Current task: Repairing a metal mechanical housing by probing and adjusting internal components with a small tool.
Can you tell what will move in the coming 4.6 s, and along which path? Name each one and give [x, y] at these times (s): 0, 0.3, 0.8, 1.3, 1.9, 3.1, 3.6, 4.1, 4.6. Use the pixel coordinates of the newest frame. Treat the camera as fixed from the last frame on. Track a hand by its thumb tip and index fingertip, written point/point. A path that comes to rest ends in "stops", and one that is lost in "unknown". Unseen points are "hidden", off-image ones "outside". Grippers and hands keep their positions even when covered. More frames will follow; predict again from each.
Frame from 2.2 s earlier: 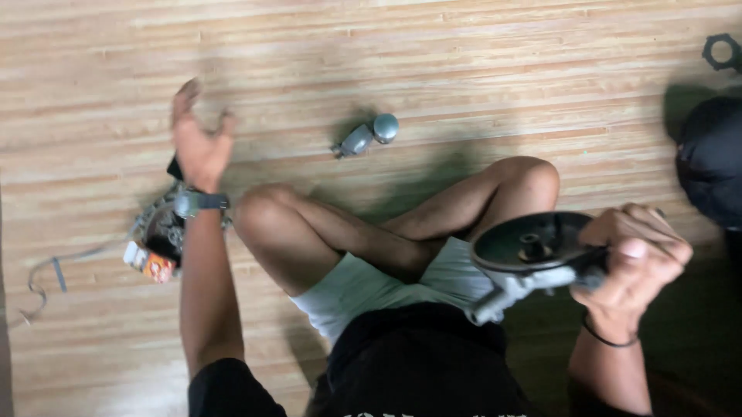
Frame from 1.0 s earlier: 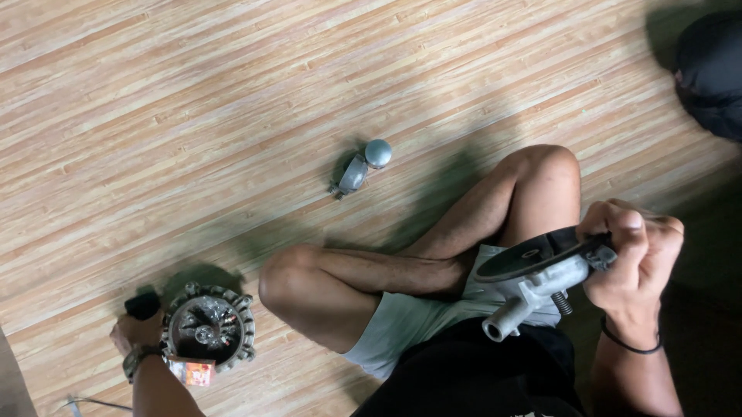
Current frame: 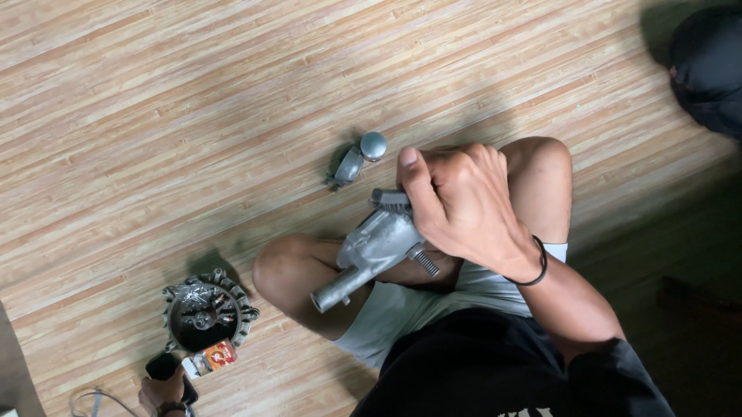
round gray metal housing cover with shaft: [383, 240] [398, 233] [422, 221] [440, 236] [457, 266] [467, 287] [463, 287] [460, 288] [458, 276]
small gray-handled brush: [397, 199] [415, 187] [436, 177] [514, 183] [527, 192] [530, 214] [540, 207] [532, 224] [535, 202]
left hand: [167, 379]/[123, 394] [182, 319]/[138, 318] [379, 240]/[409, 204] [468, 260]/[458, 233] [482, 285]/[468, 304] [485, 298]/[478, 317] [485, 303]/[470, 324] [487, 302]/[464, 324] [477, 303]/[445, 323]
right hand: [408, 150]/[448, 209] [424, 143]/[458, 202] [447, 149]/[444, 175] [478, 169]/[504, 192] [472, 193]/[507, 219] [470, 224]/[508, 237] [481, 204]/[519, 232] [471, 223]/[509, 255] [484, 194]/[517, 218]

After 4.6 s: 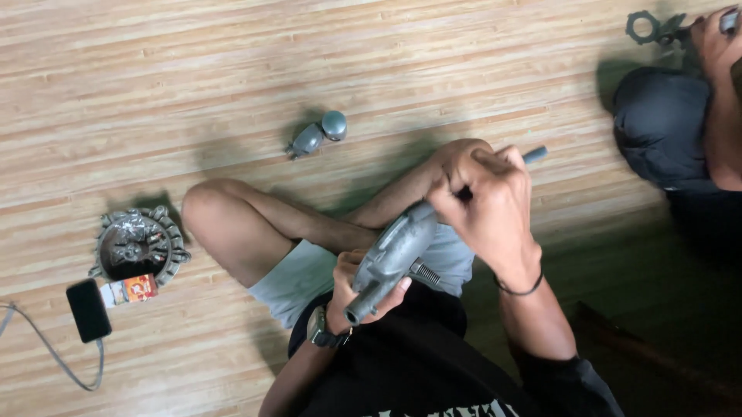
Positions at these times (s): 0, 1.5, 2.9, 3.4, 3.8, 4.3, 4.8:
round gray metal housing cover with shaft: [398, 249] [382, 232] [376, 236] [374, 232] stops
small gray-handled brush: [478, 185] [444, 253] [454, 239] [441, 264] [446, 253] [436, 267] [443, 232]
left hand: [409, 276]/[377, 294] [398, 252]/[376, 279] [391, 264]/[372, 277] [388, 264]/[372, 268] [388, 263]/[365, 277] [386, 270]/[371, 269] [383, 264]/[371, 270]
right hand: [434, 170]/[459, 197] [410, 247]/[408, 238] [419, 227]/[425, 220] [403, 270]/[404, 259] [417, 248]/[412, 237] [400, 271]/[399, 258] [414, 218]/[419, 207]

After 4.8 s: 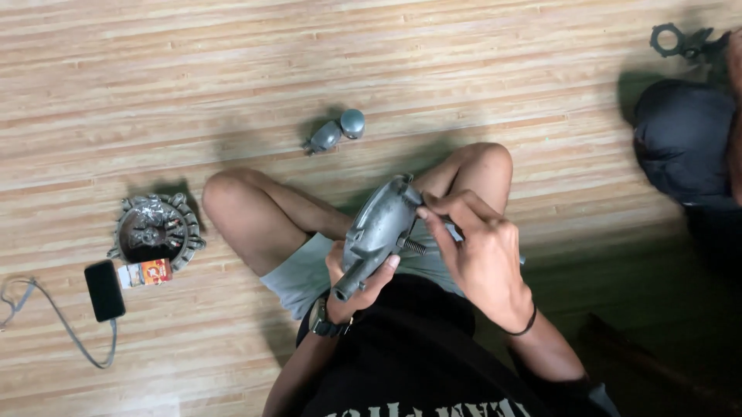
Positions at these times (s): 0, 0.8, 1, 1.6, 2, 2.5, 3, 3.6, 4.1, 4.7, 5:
round gray metal housing cover with shaft: [381, 227] [373, 227] [373, 225] [375, 225] [365, 219] [360, 208] [361, 202] [364, 197] stops
small gray-handled brush: [456, 229] [439, 257] [432, 264] [451, 245] [448, 229] [425, 261] [432, 252] [433, 252] [441, 238] stops
left hand: [394, 260]/[382, 265] [380, 266]/[353, 247] [388, 263]/[386, 264] [382, 261]/[365, 235] [368, 245]/[343, 211] [341, 224]/[339, 198] [336, 211]/[334, 191] [310, 201]/[340, 180] [325, 199]/[343, 180] [329, 199]/[341, 180] [332, 201]/[342, 181]
right hand: [427, 215]/[432, 204] [400, 250]/[404, 242] [396, 254]/[398, 252] [416, 234]/[412, 237] [420, 218]/[425, 217] [394, 262]/[393, 251] [399, 247]/[400, 248] [403, 247]/[399, 245] [412, 224]/[419, 223] [408, 219]/[417, 220] [407, 221]/[410, 218]

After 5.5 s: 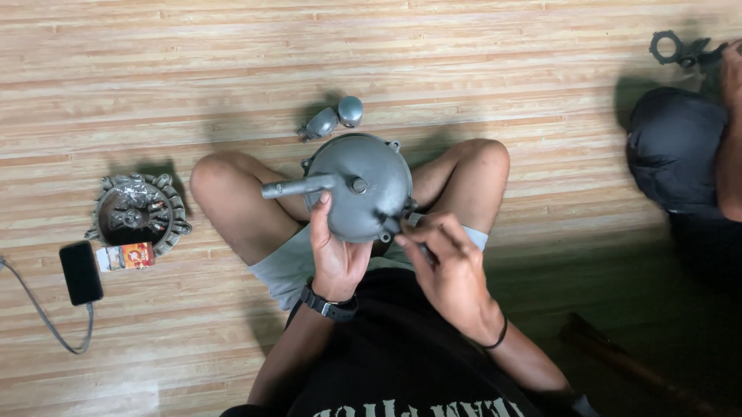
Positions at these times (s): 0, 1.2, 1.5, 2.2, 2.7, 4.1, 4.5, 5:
round gray metal housing cover with shaft: [358, 188] [366, 191] [367, 195] [372, 189] [372, 195] [361, 186] stops
small gray-handled brush: [427, 250] [415, 256] [427, 239] [415, 251] [423, 235] [423, 249] [424, 243] [414, 231]
left hand: [325, 192]/[335, 171] [302, 195]/[340, 171] [313, 198]/[344, 172] [331, 211]/[354, 191] [331, 205]/[356, 182] [310, 201]/[337, 176] [311, 198]/[339, 173] [309, 194]/[337, 173]
right hand: [398, 237]/[404, 236] [383, 250]/[386, 249] [384, 231]/[388, 230] [382, 240]/[383, 244] [391, 220]/[397, 220] [390, 235]/[393, 234] [391, 228]/[395, 227] [380, 214]/[384, 213]

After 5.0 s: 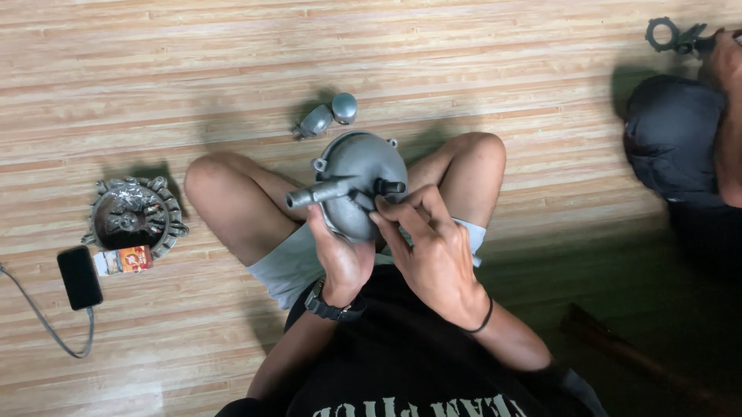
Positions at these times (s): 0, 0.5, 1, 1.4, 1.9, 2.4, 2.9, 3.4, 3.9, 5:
round gray metal housing cover with shaft: [362, 186] [362, 188] [348, 182] [348, 181] [349, 180] [346, 182] [348, 186] [354, 190] [351, 189] [362, 198]
small gray-handled brush: [409, 228] [413, 234] [419, 243] [415, 242] [415, 251] [440, 217] [431, 238] [447, 235] [454, 214] [455, 214]
left hand: [305, 193]/[333, 173] [303, 197]/[337, 178] [287, 195]/[314, 167] [286, 192]/[314, 164] [282, 194]/[311, 164] [283, 194]/[313, 168] [280, 193]/[312, 170] [286, 194]/[319, 175] [280, 196]/[312, 175] [297, 201]/[331, 181]
right hand: [375, 212]/[379, 211] [382, 218]/[387, 216] [388, 230]/[394, 229] [376, 231]/[385, 230] [383, 241]/[386, 236] [410, 201]/[418, 200] [394, 233]/[398, 234] [398, 232]/[408, 238] [421, 202]/[429, 204] [422, 205]/[427, 210]

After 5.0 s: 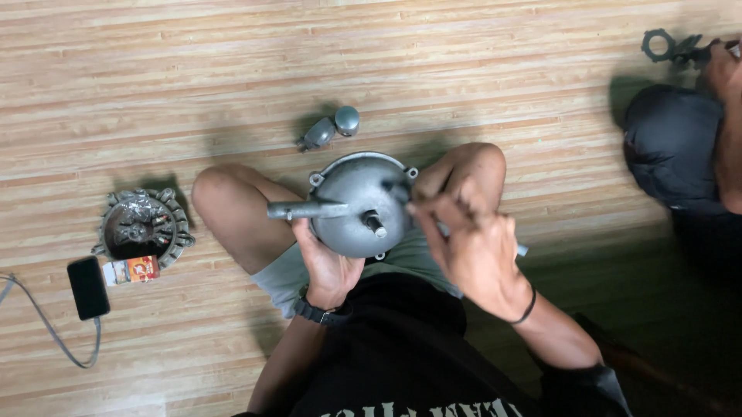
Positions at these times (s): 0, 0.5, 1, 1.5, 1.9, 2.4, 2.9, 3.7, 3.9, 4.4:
small gray-handled brush: [452, 220] [429, 209] [463, 192] [427, 215] [424, 212] [440, 222] [442, 224] [439, 231] [445, 212] [426, 212]
left hand: [296, 209]/[330, 189] [313, 213]/[344, 199] [306, 212]/[340, 189] [324, 218]/[354, 205] [320, 224]/[349, 207] [290, 214]/[323, 194] [284, 207]/[315, 186] [287, 199]/[320, 182] [289, 198]/[321, 180] [302, 177]/[323, 176]
right hand: [419, 212]/[424, 216] [384, 202]/[388, 212] [419, 189]/[424, 187] [385, 212]/[378, 204] [384, 210]/[382, 199] [396, 219]/[406, 220] [402, 214]/[412, 216] [401, 224]/[407, 226] [405, 202]/[409, 200] [447, 164]/[405, 182]

